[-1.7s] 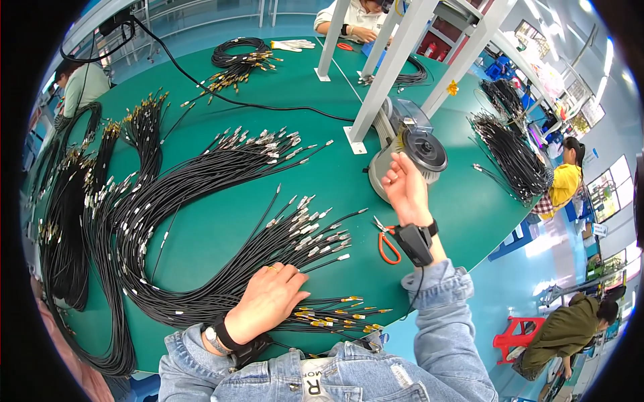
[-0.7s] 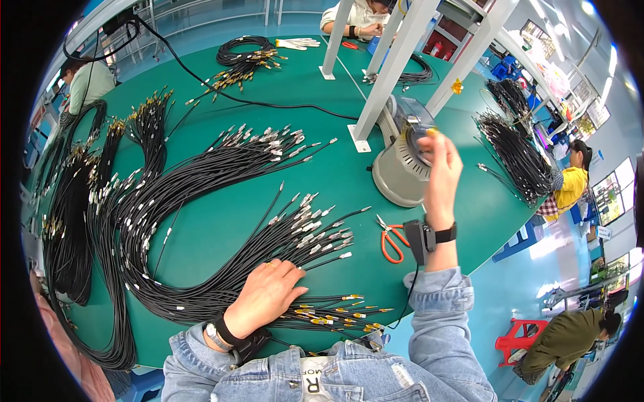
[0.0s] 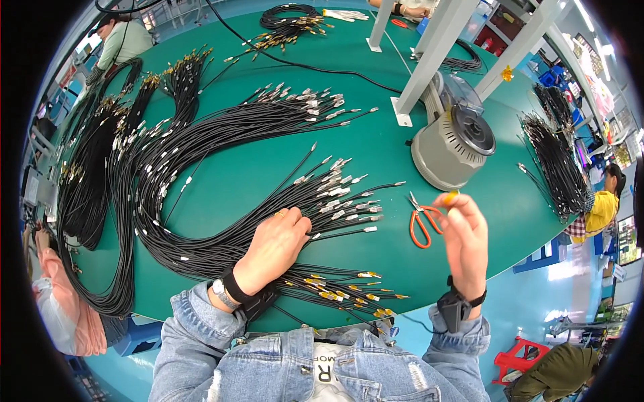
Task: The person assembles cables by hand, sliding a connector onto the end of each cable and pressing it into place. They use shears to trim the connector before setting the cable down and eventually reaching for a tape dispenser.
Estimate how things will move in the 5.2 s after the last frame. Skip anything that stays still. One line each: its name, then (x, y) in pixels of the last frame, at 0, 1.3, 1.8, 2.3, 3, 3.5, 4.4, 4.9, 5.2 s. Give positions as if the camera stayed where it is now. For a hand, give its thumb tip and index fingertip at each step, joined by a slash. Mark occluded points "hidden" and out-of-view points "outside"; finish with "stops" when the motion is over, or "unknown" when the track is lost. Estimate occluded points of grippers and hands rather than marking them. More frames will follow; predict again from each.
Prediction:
small piece of yellow tape: (450, 198) (383, 258) (383, 254) (382, 252) (381, 249) (379, 245) (378, 250) (387, 256) (386, 265)
black cable with metal connector: (342, 234) (377, 246) (378, 246) (377, 247) (377, 245) (372, 245) (371, 249) (381, 256) (381, 264)
left hand: (304, 240)/(304, 231) (367, 250)/(374, 244) unknown
right hand: (454, 211)/(445, 200) (382, 258)/(382, 265) (381, 254)/(382, 260) unknown

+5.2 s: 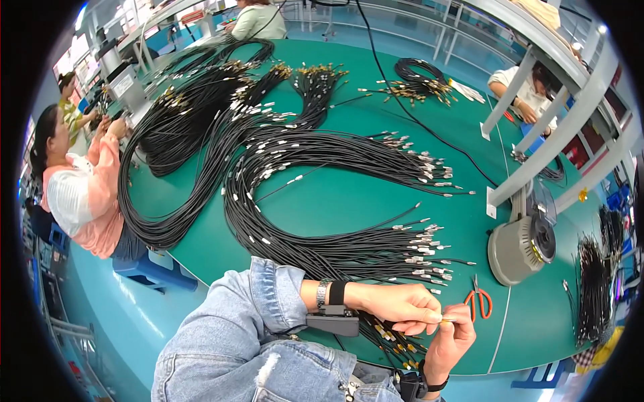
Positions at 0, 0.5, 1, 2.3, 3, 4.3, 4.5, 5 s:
small piece of yellow tape: (445, 321) (449, 319) (430, 337) hidden hidden hidden hidden hidden
black cable with metal connector: (442, 319) (443, 318) (425, 334) hidden hidden hidden hidden hidden
left hand: (439, 319)/(426, 332) (440, 318)/(427, 326) (421, 334)/(405, 344) (403, 310)/(411, 302) (363, 323)/(382, 302) (349, 330)/(372, 308) (353, 328)/(372, 308) (349, 323)/(364, 304)
right hand: (441, 318)/(444, 317) (445, 318)/(448, 321) (426, 328)/(431, 331) (563, 264)/(554, 270) (532, 296)/(529, 295) (533, 280)/(537, 277) (549, 267)/(544, 259) (543, 251)/(539, 245)

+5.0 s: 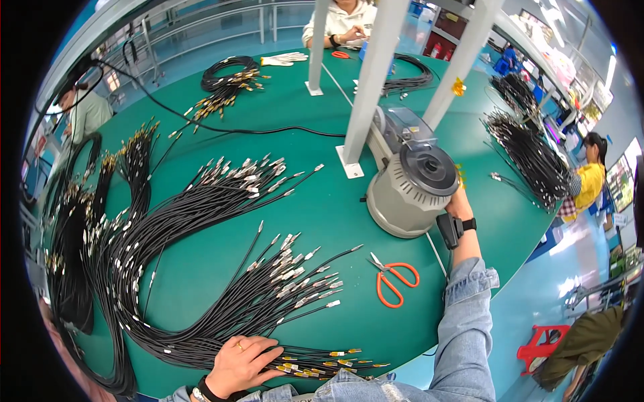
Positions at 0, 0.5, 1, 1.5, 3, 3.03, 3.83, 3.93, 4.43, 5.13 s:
left hand: (282, 374)/(279, 353) (280, 372)/(276, 352) (275, 375)/(273, 350) (276, 362)/(280, 330) (265, 364)/(260, 335) (266, 361)/(260, 333) (270, 367)/(269, 338) (277, 369)/(280, 340) (277, 363)/(283, 337) (316, 309)/(318, 260)
right hand: (446, 168)/(438, 163) (436, 162)/(427, 158) (440, 154)/(427, 154) (451, 175)/(441, 168) (436, 234)/(454, 211) (437, 243)/(451, 221) (433, 302)/(443, 292) (435, 303)/(446, 294) (430, 306)/(442, 297) (438, 230)/(459, 201)

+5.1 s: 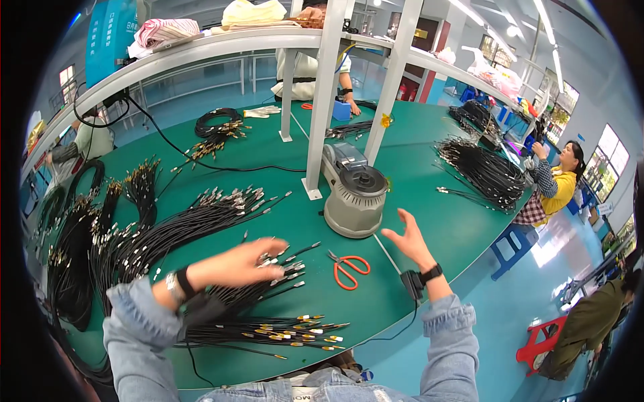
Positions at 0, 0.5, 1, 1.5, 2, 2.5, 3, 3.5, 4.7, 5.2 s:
grey tape dispenser: (353, 192) (353, 195) (357, 188) (373, 195) (393, 196) stops
long bundle of black cables: (104, 301) (104, 301) (104, 301) (104, 301) (104, 301) (104, 301) (104, 301) (104, 301) (111, 369) (111, 368)
left hand: (282, 276)/(285, 247) (339, 171)/(331, 183) (338, 163)/(341, 175) (354, 174)/(348, 183) (379, 183)/(366, 190) (298, 225)/(298, 226) (154, 307)/(139, 294) (142, 300)/(124, 308) unknown
right hand: (384, 234)/(401, 210) (359, 227)/(381, 192) (362, 217)/(379, 186) (382, 229)/(393, 196) (413, 230)/(414, 201) (430, 238)/(431, 225) (359, 302)/(342, 282) (285, 339)/(248, 314) (234, 307)/(216, 289) (241, 315)/(225, 298)

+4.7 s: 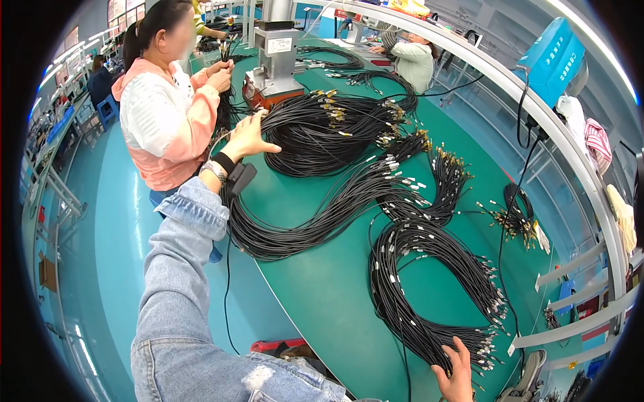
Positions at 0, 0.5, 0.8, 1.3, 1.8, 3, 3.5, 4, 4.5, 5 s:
long bundle of black cables: (270, 243) (267, 241) (272, 232) (311, 310) (339, 300) (372, 324) stops
black cable with yellow-taped connector: hidden hidden hidden hidden hidden (428, 395) (422, 397) (418, 397) (418, 395) (410, 394)
left hand: (273, 147)/(261, 111) (271, 120)/(267, 115) (301, 91)/(297, 79) (409, 367)/(419, 360) (353, 324)/(369, 322) (418, 398)/(431, 395) (418, 399)/(416, 397) (412, 400)/(409, 397) (414, 394)/(417, 389) (415, 374)/(419, 373)
right hand: (437, 367)/(447, 348) (432, 375)/(440, 356) (425, 373)/(434, 354) (457, 372)/(445, 353) (441, 368)/(437, 366) outside/(437, 400) (427, 401)/(427, 397) (429, 401)/(426, 399) (431, 400)/(429, 397) (423, 396)/(426, 390)

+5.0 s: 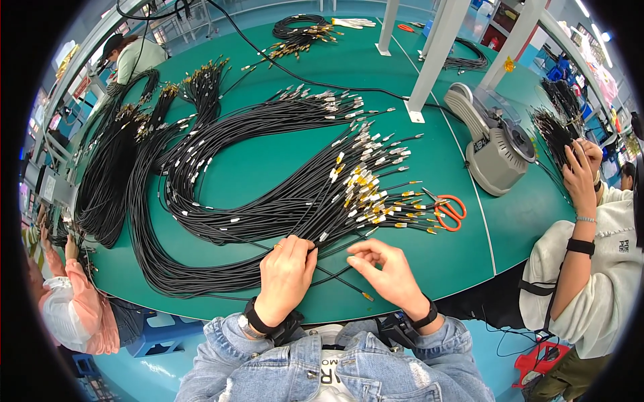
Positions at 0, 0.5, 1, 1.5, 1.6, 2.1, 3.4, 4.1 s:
black cable with yellow-taped connector: (320, 246) (338, 259) (338, 264) stops
left hand: (312, 253)/(308, 251) (316, 276)/(315, 273) (319, 281)/(318, 277) (324, 275)/(325, 271) (323, 276)/(324, 272) (322, 282)/(325, 281) (330, 277)/(331, 274) (326, 280)/(326, 275)
right hand: (351, 262)/(352, 251) (346, 252)/(344, 250) (346, 257)/(343, 256) (352, 257)/(342, 255) (353, 257)/(343, 255) (352, 262)/(345, 261) (350, 265)/(352, 269) (350, 266)/(355, 272)

